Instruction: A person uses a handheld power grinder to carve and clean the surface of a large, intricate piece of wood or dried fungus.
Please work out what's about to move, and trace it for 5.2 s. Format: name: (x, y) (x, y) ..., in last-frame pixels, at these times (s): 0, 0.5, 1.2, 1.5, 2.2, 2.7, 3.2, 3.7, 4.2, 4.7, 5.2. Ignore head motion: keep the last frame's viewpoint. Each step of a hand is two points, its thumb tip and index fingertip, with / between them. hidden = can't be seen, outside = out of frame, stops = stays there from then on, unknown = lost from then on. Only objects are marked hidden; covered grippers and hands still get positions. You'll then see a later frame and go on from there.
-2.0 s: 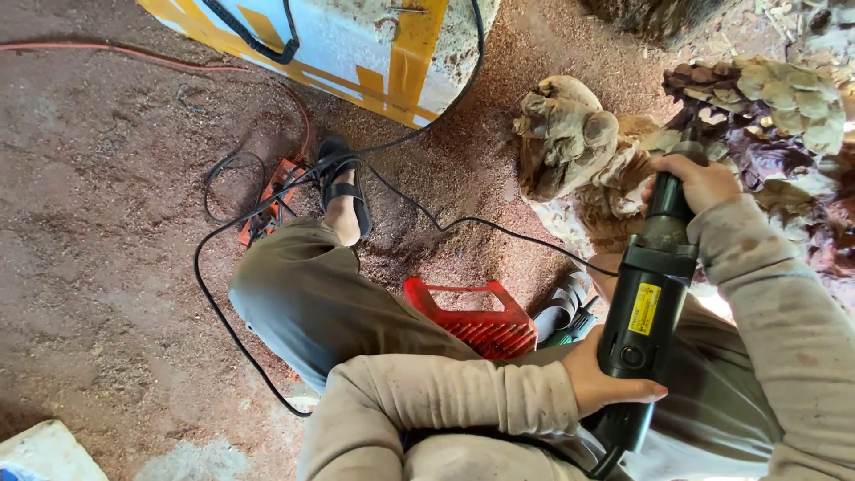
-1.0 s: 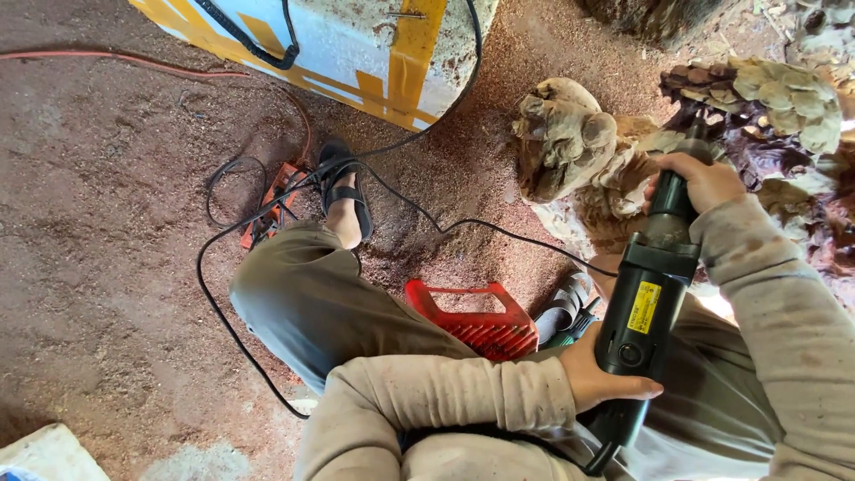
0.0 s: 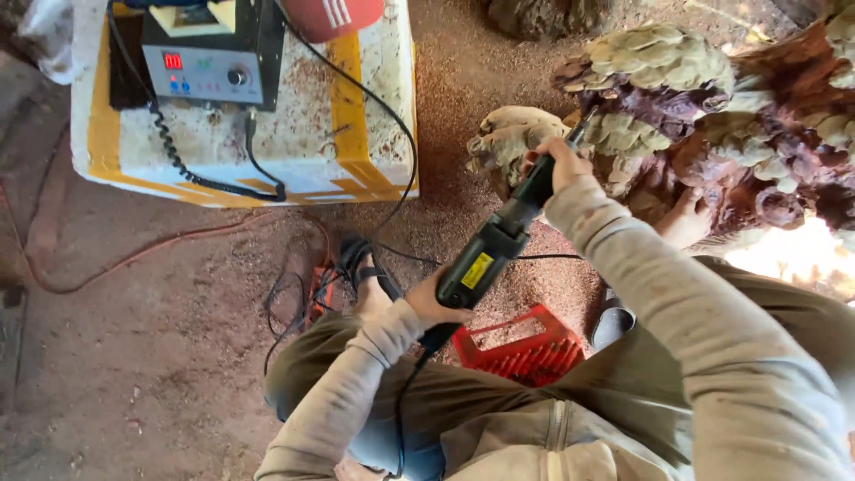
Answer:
black handheld power grinder: (494, 249) (481, 230) (485, 230) (486, 231) (518, 247) (519, 244) (517, 244) (519, 246) (553, 248) (577, 255) (553, 272)
left hand: (474, 320)/(460, 274) (460, 294)/(444, 246) (464, 292)/(447, 243) (467, 294)/(449, 247) (520, 321)/(495, 272) (514, 317)/(493, 273) (513, 318)/(491, 269) (506, 320)/(485, 271) (540, 339)/(522, 289) (563, 371)/(547, 293) (554, 370)/(531, 307)
right hand: (536, 148)/(540, 154) (533, 137)/(543, 140) (531, 137)/(536, 142) (531, 136)/(535, 143) (524, 146)/(534, 156) (538, 141)/(538, 147) (540, 142)/(541, 140) (538, 139)/(539, 148) (558, 148)/(563, 153) (577, 152)/(570, 153) (556, 167)/(550, 164)

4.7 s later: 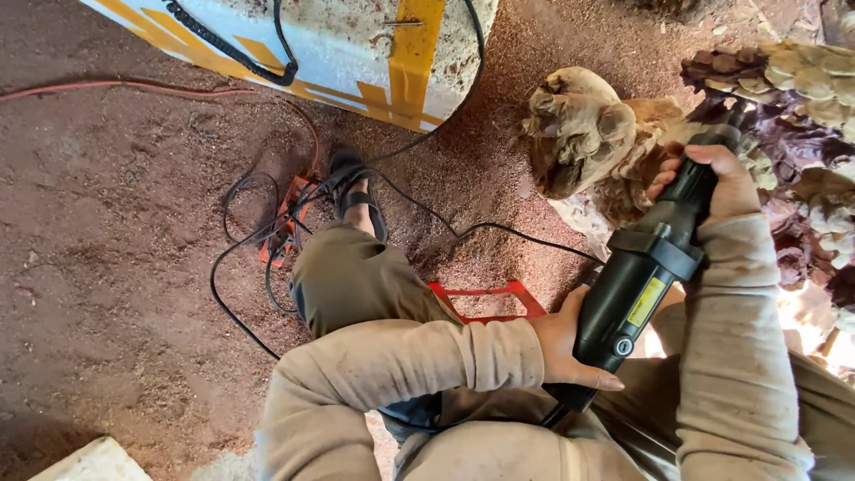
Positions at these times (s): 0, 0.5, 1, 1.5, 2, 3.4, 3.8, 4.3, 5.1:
black handheld power grinder: (647, 265) (604, 272) (593, 254) (595, 251) (594, 257) (576, 258) (574, 258) (565, 236) (551, 220)
left hand: (614, 387)/(593, 292) (578, 371)/(555, 294) (565, 343)/(550, 288) (567, 336)/(551, 288) (569, 342)/(555, 292) (555, 343)/(537, 290) (552, 341)/(530, 284) (517, 311)/(507, 251) (494, 296)/(489, 231)
right hand: (686, 152)/(670, 148) (656, 161)/(644, 153) (639, 136)/(643, 146) (638, 137)/(638, 134) (636, 144)/(638, 152) (619, 152)/(640, 146) (619, 157)/(637, 158) (659, 143)/(650, 151) (650, 135)/(642, 145)

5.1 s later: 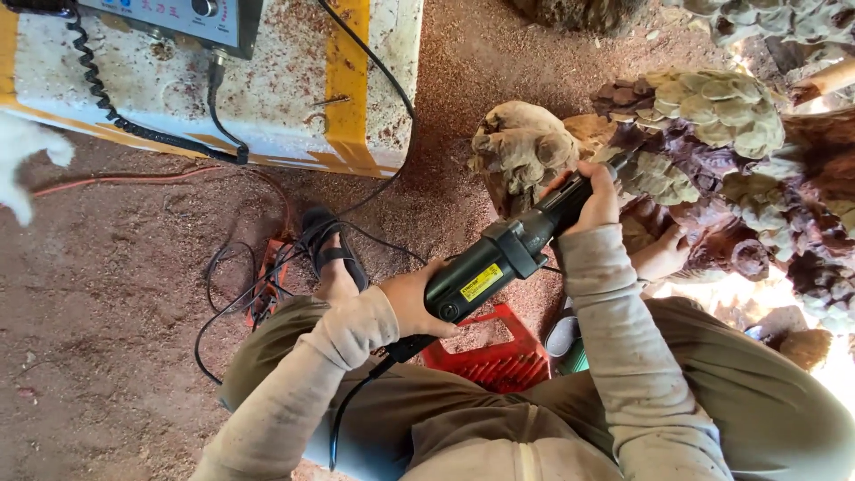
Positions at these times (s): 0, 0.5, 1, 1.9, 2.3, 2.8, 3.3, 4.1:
black handheld power grinder: (504, 255) (506, 253) (508, 249) (508, 247) (520, 241) (519, 238) (493, 288) (647, 328)
left hand: (461, 338)/(451, 271) (458, 333)/(450, 265) (461, 331)/(452, 259) (468, 332)/(450, 269) (477, 322)/(464, 254) (474, 322)/(460, 258) (460, 368)/(439, 295) (648, 422)/(642, 445)
right hand: (579, 164)/(575, 173) (591, 160)/(580, 169) (592, 160)/(585, 166) (587, 156)/(581, 165) (605, 148)/(598, 158) (602, 147)/(595, 159) (568, 181)/(565, 184) (680, 190)/(651, 178)

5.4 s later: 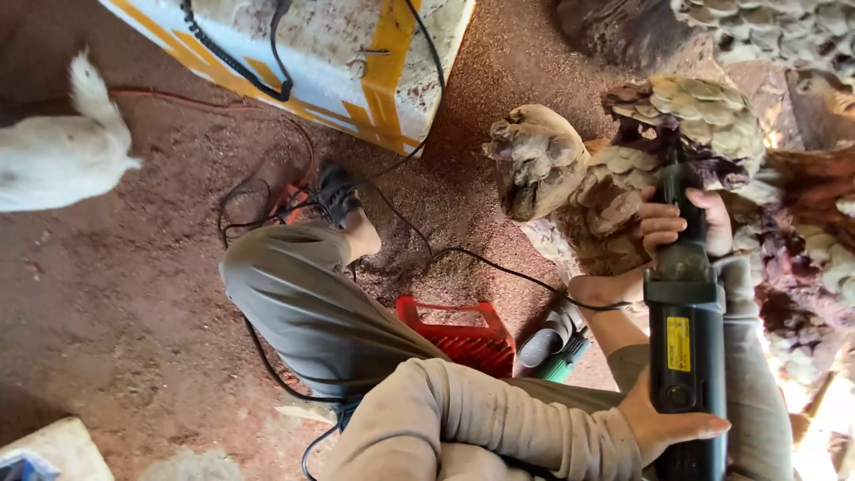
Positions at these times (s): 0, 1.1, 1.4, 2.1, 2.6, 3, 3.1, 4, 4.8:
black handheld power grinder: (685, 318) (705, 320) (694, 330) (679, 332) (673, 323) (667, 331) (665, 329) (660, 332) (595, 320)
left hand: (722, 422)/(700, 370) (759, 426)/(746, 403) (733, 434)/(724, 403) (707, 433)/(711, 425) (695, 419)/(705, 435) (687, 431)/(690, 432) (686, 430)/(688, 430) (672, 432)/(684, 454) (554, 383)/(568, 411)
right hand: (689, 193)/(655, 193) (691, 198)/(677, 208) (681, 202)/(626, 198) (668, 210)/(621, 194) (665, 202)/(626, 197) (662, 205)/(621, 191) (661, 205)/(619, 191) (655, 210)/(636, 204) (645, 210)/(637, 222)

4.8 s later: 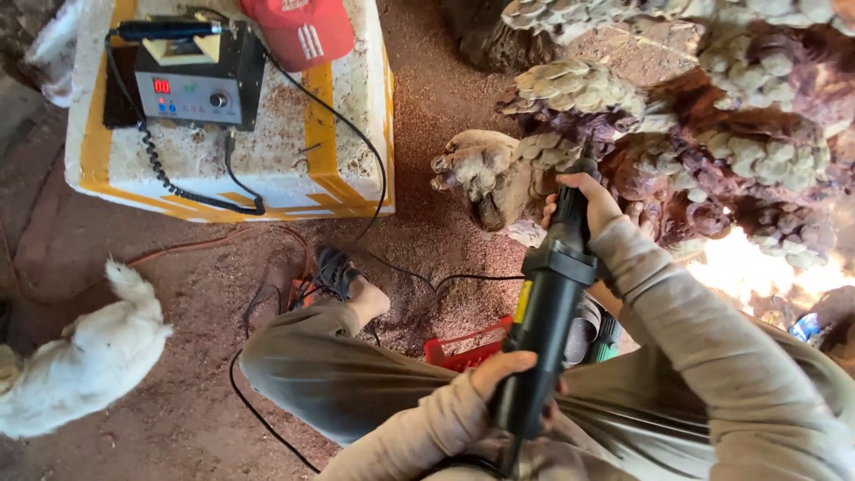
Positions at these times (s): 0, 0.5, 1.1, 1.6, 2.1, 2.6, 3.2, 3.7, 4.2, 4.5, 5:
black handheld power grinder: (553, 287) (567, 282) (556, 279) (550, 266) (539, 260) (537, 258) (538, 250) (536, 254) (543, 256) (528, 244) (535, 263)
left hand: (532, 356)/(562, 378) (576, 364)/(585, 358) (562, 362)/(567, 355) (551, 349)/(561, 339) (539, 342)/(539, 332) (543, 337)/(539, 327) (549, 325)/(539, 317) (553, 330)/(545, 330) (568, 331)/(559, 332) (546, 309)/(524, 311) (546, 338)/(527, 324)
right hand: (557, 178)/(559, 191) (549, 169)/(553, 182) (549, 172)/(553, 179) (550, 161)/(553, 172) (547, 154)/(546, 166) (542, 154)/(542, 167) (546, 147)/(543, 161) (537, 152)/(535, 165) (534, 153)/(535, 169) (536, 143)/(531, 161) (528, 155)/(528, 171)

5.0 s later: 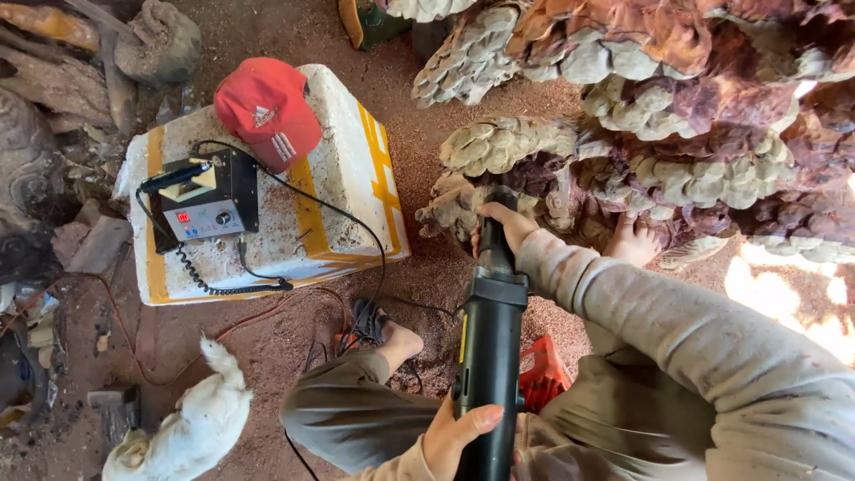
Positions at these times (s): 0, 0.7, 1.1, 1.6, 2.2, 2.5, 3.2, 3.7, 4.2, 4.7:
black handheld power grinder: (494, 321) (503, 331) (504, 337) (523, 327) (588, 281) (581, 285) (585, 280) (584, 285) (572, 317) (541, 328)
left hand: (497, 408)/(499, 381) (507, 419)/(526, 392) (512, 426)/(531, 397) (541, 419)/(545, 381) (588, 373)/(625, 351) (540, 374)/(613, 340) (563, 375)/(617, 339) (549, 381)/(629, 351) (599, 417)/(603, 379) (564, 426)/(575, 401)
right hand: (474, 210)/(481, 223) (482, 219)/(490, 230) (481, 225)/(489, 233) (487, 218)/(498, 225) (524, 186)/(539, 208) (527, 186)/(543, 204) (524, 188)/(540, 205) (522, 198)/(539, 210) (513, 214)/(525, 220) (503, 224)/(516, 228)

